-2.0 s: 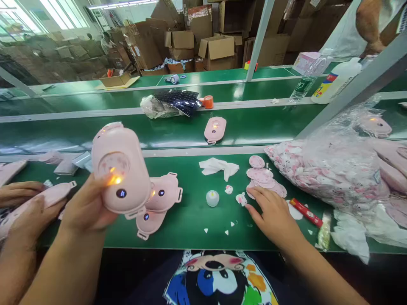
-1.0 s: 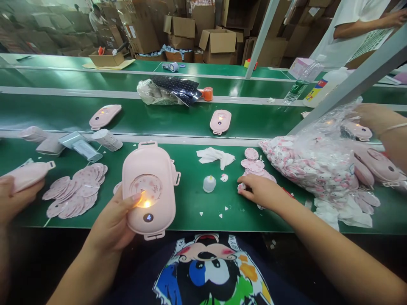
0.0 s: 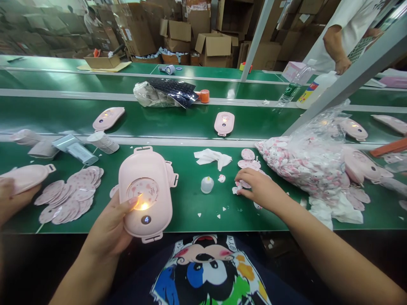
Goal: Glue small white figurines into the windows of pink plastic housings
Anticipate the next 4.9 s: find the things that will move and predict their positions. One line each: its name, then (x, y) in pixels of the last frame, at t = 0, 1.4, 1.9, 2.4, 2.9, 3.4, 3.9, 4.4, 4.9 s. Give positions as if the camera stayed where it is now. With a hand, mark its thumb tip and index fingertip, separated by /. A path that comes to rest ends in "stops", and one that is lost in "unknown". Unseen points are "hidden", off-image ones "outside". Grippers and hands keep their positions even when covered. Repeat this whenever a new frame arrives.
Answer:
pink plastic housing: (145, 195) (147, 196) (149, 204) (157, 215) (149, 217) (163, 217) (175, 211) (176, 215) (177, 215)
clear glue bottle with yellow nozzle: (207, 185) (207, 185) (207, 185) (207, 185) (207, 185) (214, 200) (224, 230) (223, 235) (228, 238)
small white figurine: (237, 189) (230, 208) (231, 215) (230, 197) (229, 188) (228, 190) stops
left hand: (144, 196)/(142, 178) (146, 201)/(143, 183) (147, 210)/(145, 191) (153, 219)/(150, 199) (144, 223)/(143, 204) (158, 229)/(156, 204) (172, 238)/(171, 202) (172, 242)/(170, 205) (169, 243)/(167, 210)
right hand: (239, 190)/(236, 185) (234, 216)/(223, 198) (235, 220)/(228, 214) (235, 198)/(226, 197) (232, 187)/(229, 186) (212, 210)/(212, 192) (227, 231)/(212, 224) (224, 240)/(212, 229) (231, 237)/(215, 231)

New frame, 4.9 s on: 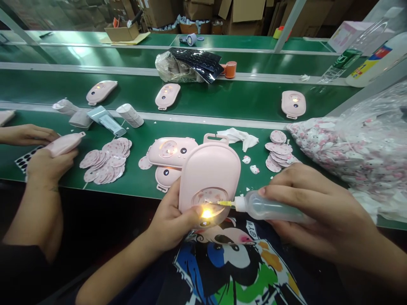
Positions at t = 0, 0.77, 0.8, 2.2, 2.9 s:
pink plastic housing: (209, 183) (198, 178) (193, 177) (211, 177) (217, 184)
clear glue bottle with yellow nozzle: (272, 208) (291, 169) (292, 160) (242, 153) (242, 153)
small white figurine: (254, 169) (254, 169) (254, 169) (215, 184) (220, 183)
left hand: (203, 206)/(198, 177) (194, 190)/(187, 170) (191, 188)/(184, 169) (207, 187)/(203, 162) (214, 194)/(209, 165)
right hand: (271, 209)/(259, 198) (295, 177)/(282, 158) (302, 167)/(286, 151) (221, 188)/(223, 194) (232, 189)/(219, 188)

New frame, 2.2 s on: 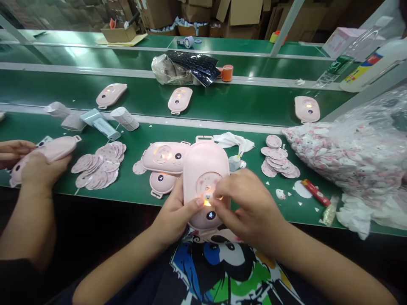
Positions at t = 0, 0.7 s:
pink plastic housing: (206, 185) (212, 192)
left hand: (201, 195)/(198, 169) (208, 203)/(204, 172)
right hand: (215, 198)/(216, 204) (226, 199)/(213, 197)

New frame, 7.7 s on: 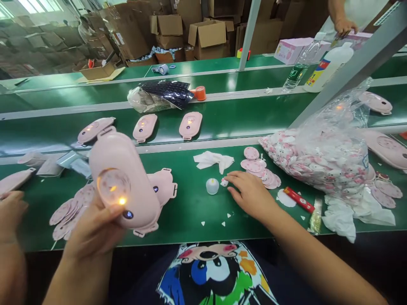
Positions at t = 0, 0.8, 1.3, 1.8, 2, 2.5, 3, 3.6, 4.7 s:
pink plastic housing: (124, 181) (165, 215) (167, 214) (165, 219) (168, 223) (164, 234) (176, 221) (178, 219) (181, 221)
clear glue bottle with yellow nozzle: (212, 186) (212, 186) (212, 186) (212, 186) (212, 186) (212, 186) (212, 186) (212, 186) (214, 161)
small white figurine: (224, 182) (224, 182) (224, 182) (224, 182) (224, 182) (230, 190) (226, 217) (223, 224) hidden
left hand: (130, 198)/(126, 171) (157, 221)/(158, 192) (163, 217)/(159, 189) (160, 223)/(157, 194) (168, 228)/(167, 195) (166, 237)/(167, 202) (174, 227)/(172, 196) (175, 227)/(172, 197) (178, 228)/(173, 193)
right hand: (230, 190)/(223, 181) (242, 167)/(242, 160) (257, 169)/(259, 174) (266, 170)/(258, 166) (250, 180)/(243, 170) (232, 190)/(228, 189) (229, 225)/(222, 204) (230, 229)/(220, 213) (211, 169)/(214, 154)

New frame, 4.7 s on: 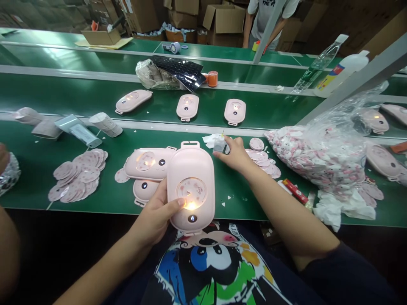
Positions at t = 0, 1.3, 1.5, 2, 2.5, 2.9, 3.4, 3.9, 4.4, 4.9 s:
pink plastic housing: (191, 188) (204, 176) (206, 177) (209, 180) (208, 181) (206, 179) (191, 178) (190, 180) (197, 186) (199, 191)
clear glue bottle with yellow nozzle: (220, 145) (243, 239) (244, 239) (248, 245) (253, 249) (252, 250) (233, 183) (225, 169) stops
small white figurine: hidden hidden hidden hidden hidden hidden hidden (240, 174) (201, 195) (197, 193)
left hand: (186, 195)/(180, 167) (189, 205)/(185, 173) (189, 206)/(187, 175) (191, 208)/(189, 176) (190, 211)/(189, 179) (194, 208)/(192, 177) (187, 188)/(182, 164) (185, 188)/(181, 164) (191, 197)/(188, 170) (190, 203)/(191, 177)
right hand: (217, 152)/(221, 138) (225, 230)/(227, 240) (226, 231)/(229, 242) (231, 237)/(237, 246) (235, 243)/(243, 249) (238, 248)/(242, 251) (229, 188)/(228, 185) (240, 181)/(235, 167) (207, 207)/(199, 211) (201, 199)/(198, 198)

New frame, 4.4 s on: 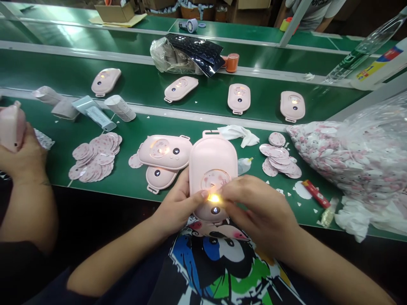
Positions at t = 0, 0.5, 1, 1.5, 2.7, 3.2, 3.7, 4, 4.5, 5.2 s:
pink plastic housing: (213, 178) (214, 184) (213, 183) (214, 184) (240, 62) (239, 85) (248, 91) stops
pink plastic housing: (181, 88) (181, 88) (181, 88) (181, 88) (181, 88) (181, 88) (235, 52) (208, 77) (213, 162) (230, 169)
clear glue bottle with yellow nozzle: (244, 165) (244, 165) (244, 165) (244, 165) (244, 165) (244, 165) (244, 165) (244, 165) (270, 178) (307, 210)
small white figurine: (219, 188) (214, 186) (214, 186) (215, 191) (194, 98) hidden hidden hidden hidden hidden
left hand: (207, 189)/(203, 160) (206, 195)/(207, 168) (205, 198)/(203, 164) (208, 200)/(203, 166) (197, 100)/(187, 98) (229, 83)/(224, 80) (211, 76)/(206, 77) (199, 84)/(198, 89) (216, 172)/(208, 153) (230, 200)/(227, 169)
right hand: (226, 201)/(218, 205) (220, 193)/(216, 191) (226, 197)/(239, 155) (226, 198)/(243, 154) (270, 199)/(262, 188) (274, 189)/(264, 180) (268, 191)/(262, 179) (247, 176)/(250, 156) (265, 185)/(262, 165) (301, 217)/(286, 190)

